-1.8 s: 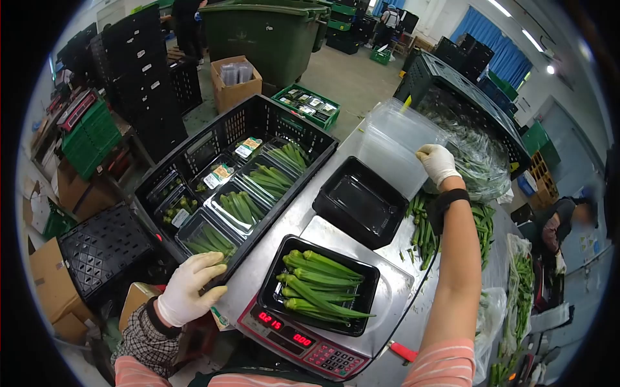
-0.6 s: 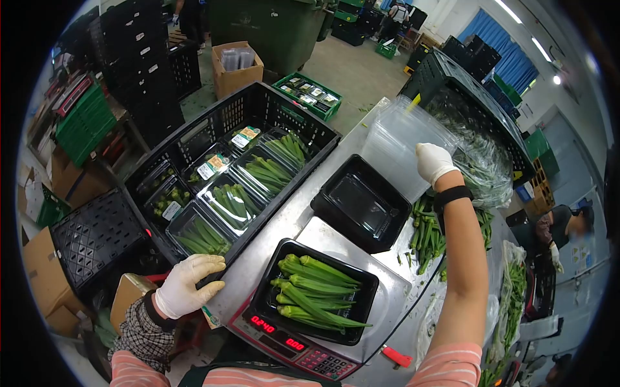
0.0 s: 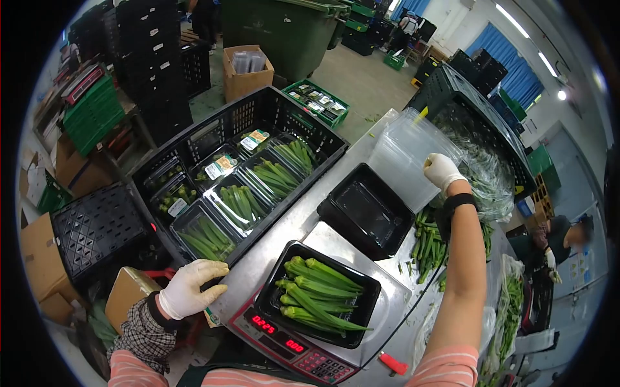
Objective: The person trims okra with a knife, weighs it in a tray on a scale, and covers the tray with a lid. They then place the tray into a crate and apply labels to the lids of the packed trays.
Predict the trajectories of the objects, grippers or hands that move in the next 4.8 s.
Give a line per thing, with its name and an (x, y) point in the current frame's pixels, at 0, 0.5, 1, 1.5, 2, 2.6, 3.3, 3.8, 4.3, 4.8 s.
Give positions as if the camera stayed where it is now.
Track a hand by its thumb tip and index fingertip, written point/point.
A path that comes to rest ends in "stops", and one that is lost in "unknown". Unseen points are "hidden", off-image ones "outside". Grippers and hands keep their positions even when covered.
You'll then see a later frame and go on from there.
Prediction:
clear plastic lid: (420, 141) (420, 141) (423, 139) (423, 144) (352, 251) outside outside (257, 265) (269, 269) (321, 307)
clear plastic lid: hidden hidden (423, 141) (424, 146) (357, 241) (320, 380) (525, 321) (414, 337) (412, 330) (412, 330)
left hand: (224, 292)/(225, 272) (229, 295)/(229, 275) (231, 294)/(231, 276) (232, 294)/(233, 275) (274, 278)/(270, 213) (266, 326)/(276, 307) outside (153, 277)/(164, 266) (183, 262)/(194, 253) (278, 290)/(276, 267)
right hand: (427, 165)/(427, 167) (419, 161)/(424, 162) (418, 160)/(426, 157) (424, 161)/(431, 156) (395, 287)/(414, 283) outside (532, 365)/(527, 363) (411, 335)/(415, 328) (348, 334)/(348, 331) (366, 335)/(382, 313)

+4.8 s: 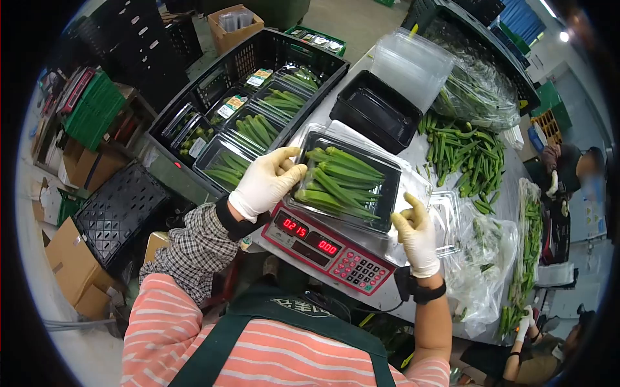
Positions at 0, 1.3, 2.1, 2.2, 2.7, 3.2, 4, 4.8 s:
black tray filled with okra: (344, 182) (345, 178) (347, 181) (345, 180) (307, 123) (245, 71) (268, 65) hidden
clear plastic lid: (346, 180) (347, 177) (350, 180) (347, 180) (313, 124) (245, 69) (269, 63) hidden
black plastic tray: (378, 108) (378, 108) (378, 108) (378, 108) (378, 108) (378, 108) (382, 106) (365, 192)
left hand: (303, 169)/(299, 152) (287, 194)/(287, 197) (287, 199)/(290, 203) (286, 178)/(290, 180) (246, 119)/(265, 116) (252, 75)/(245, 79) (186, 55)/(197, 54) (465, 307)/(465, 300)
right hand: (394, 215)/(406, 194) (406, 163)/(401, 156) (406, 176)/(399, 178) (407, 184)/(399, 188) (397, 135)/(372, 133) (484, 275)/(466, 272) (391, 137)/(393, 137) (459, 304)/(464, 295)

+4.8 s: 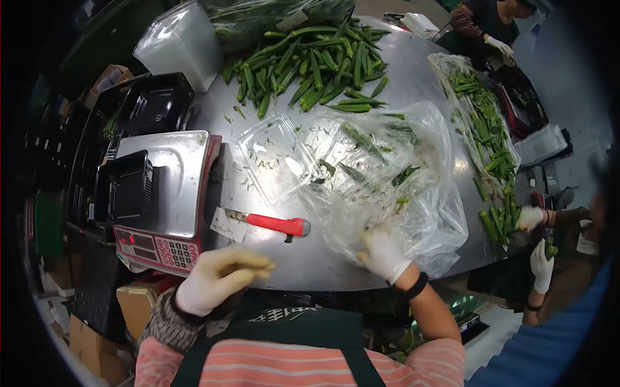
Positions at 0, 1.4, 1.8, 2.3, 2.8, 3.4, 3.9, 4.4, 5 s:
crumpled clear plastic bag: (387, 184) (420, 195) (426, 165) (426, 165) (426, 165) (420, 184) (406, 177) stops
okra pod: hidden (370, 169) (370, 169) (377, 175) (373, 185) (342, 194) (321, 204) (311, 207) (315, 209)
okra pod: hidden hidden hidden (398, 157) (393, 173) (328, 192) (308, 204) (298, 205) (303, 207)
small bunch of okra: hidden hidden hidden hidden hidden (399, 131) (391, 136) (382, 140) (400, 148)
left hand: (251, 275)/(262, 262) (320, 182)/(316, 171) (365, 198)/(362, 191) (371, 179)/(375, 171) (372, 175)/(381, 173) (325, 171)/(342, 174) (315, 193)/(323, 188) (305, 192)/(314, 190) (311, 194)/(320, 192)
right hand: (358, 249)/(362, 234) (491, 267)/(491, 257) (405, 200)/(400, 185) (403, 169)/(405, 158) (396, 188)/(393, 180) (413, 243)/(416, 233) (398, 149)/(399, 122) (395, 158)/(387, 128) (401, 165)/(400, 152)

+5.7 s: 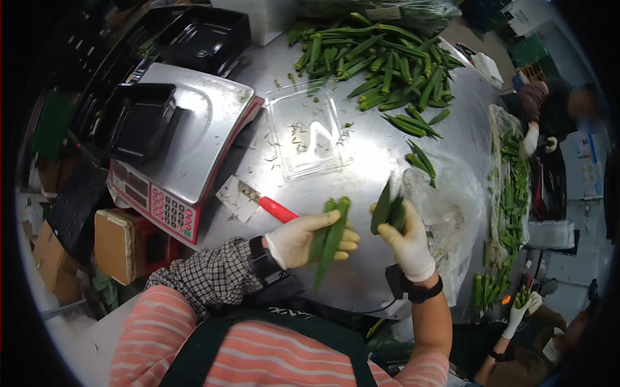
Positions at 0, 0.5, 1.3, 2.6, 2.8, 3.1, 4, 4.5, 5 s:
okra pod: (333, 240) (323, 234) (328, 237) (129, 135) (139, 126) (131, 134) (131, 134) (131, 134) hidden
okra pod: (322, 232) (315, 225) (321, 226) (122, 133) (136, 129) (134, 141) (134, 141) (134, 141) hidden
small bunch of okra: (388, 208) (350, 240) (353, 240) (143, 114) (146, 109) (139, 115) stops
pair of okra pods: (421, 161) (421, 161) (421, 161) (406, 148) (351, 153) (202, 211) (112, 153) (129, 149) (129, 149)
left hand: (334, 212)/(351, 223) (324, 233)/(346, 217) (316, 215)/(347, 214) (101, 118)/(118, 103) (100, 131)/(115, 125) (124, 229)/(113, 185) (88, 192)/(96, 171) (126, 227)/(137, 214) (229, 234)/(244, 222)
right hand: (381, 230)/(377, 206) (357, 256)/(334, 237) (361, 247)/(349, 217) (403, 172)/(409, 157) (347, 187)/(356, 160) (193, 241)/(188, 208) (73, 178)/(79, 159) (194, 131)/(206, 106) (421, 143)/(425, 130)

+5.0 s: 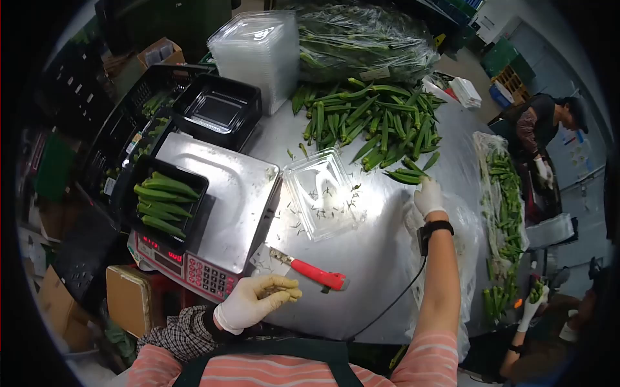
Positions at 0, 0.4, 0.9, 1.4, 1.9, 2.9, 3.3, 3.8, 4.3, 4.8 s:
small bunch of okra: (407, 174) (399, 177) (359, 263) (341, 279) (324, 288) (328, 267) (328, 264) (333, 272) (293, 266) (297, 265)
okra pod: hidden hidden (371, 284) (363, 292) (354, 292) (341, 266) (353, 260) hidden hidden hidden
small bunch of okra: hidden hidden hidden hidden hidden hidden hidden (379, 166) (372, 154) (376, 160)
left hand: (285, 297)/(294, 285) (315, 280)/(322, 269) (337, 279)/(356, 262) (302, 286)/(308, 273) (297, 290)/(313, 286) (326, 267)/(340, 262) (334, 264)/(343, 258) (339, 273)/(346, 265) (302, 264)/(309, 257) (305, 266)/(312, 258)
right hand: (419, 191)/(421, 178) (411, 187)/(413, 174) (366, 262)/(346, 269) (358, 290)/(332, 284) (352, 282)/(327, 273) (341, 258)/(319, 259) (357, 254)/(337, 254) (415, 339)/(424, 317) (374, 157)/(369, 145) (373, 170)/(370, 161)

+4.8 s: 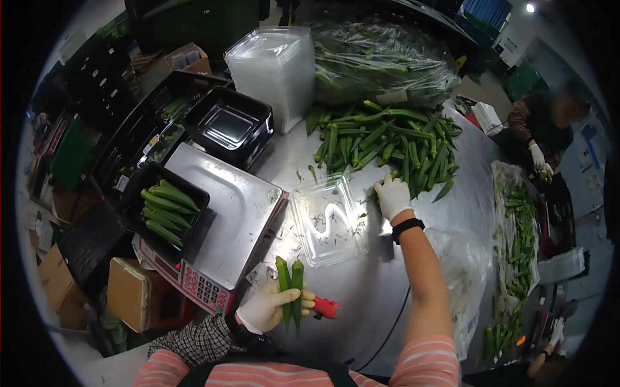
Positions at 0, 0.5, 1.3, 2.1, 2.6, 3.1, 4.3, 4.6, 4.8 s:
small bunch of okra: (291, 288) (290, 282) (262, 292) (167, 215) (172, 219) stops
small bunch of okra: (386, 189) (382, 278) (283, 337) (168, 187) (182, 199) stops
okra pod: hidden hidden hidden hidden hidden hidden (386, 181) (330, 191) (176, 229)
left hand: (295, 292)/(305, 285) (283, 290)/(296, 282) (228, 317)/(246, 302) (125, 234)/(133, 217) (87, 228)/(92, 211) (124, 214)/(132, 198) (137, 235)/(141, 218) (140, 224)/(152, 210) (156, 249)/(168, 221)
right hand: (383, 198)/(380, 189) (406, 283)/(393, 248) (275, 342)/(253, 325) (138, 201)/(146, 174) (179, 209)/(187, 192) (168, 240)/(169, 227) (390, 196)/(392, 198) (324, 218)/(317, 210) (177, 259)/(178, 242)

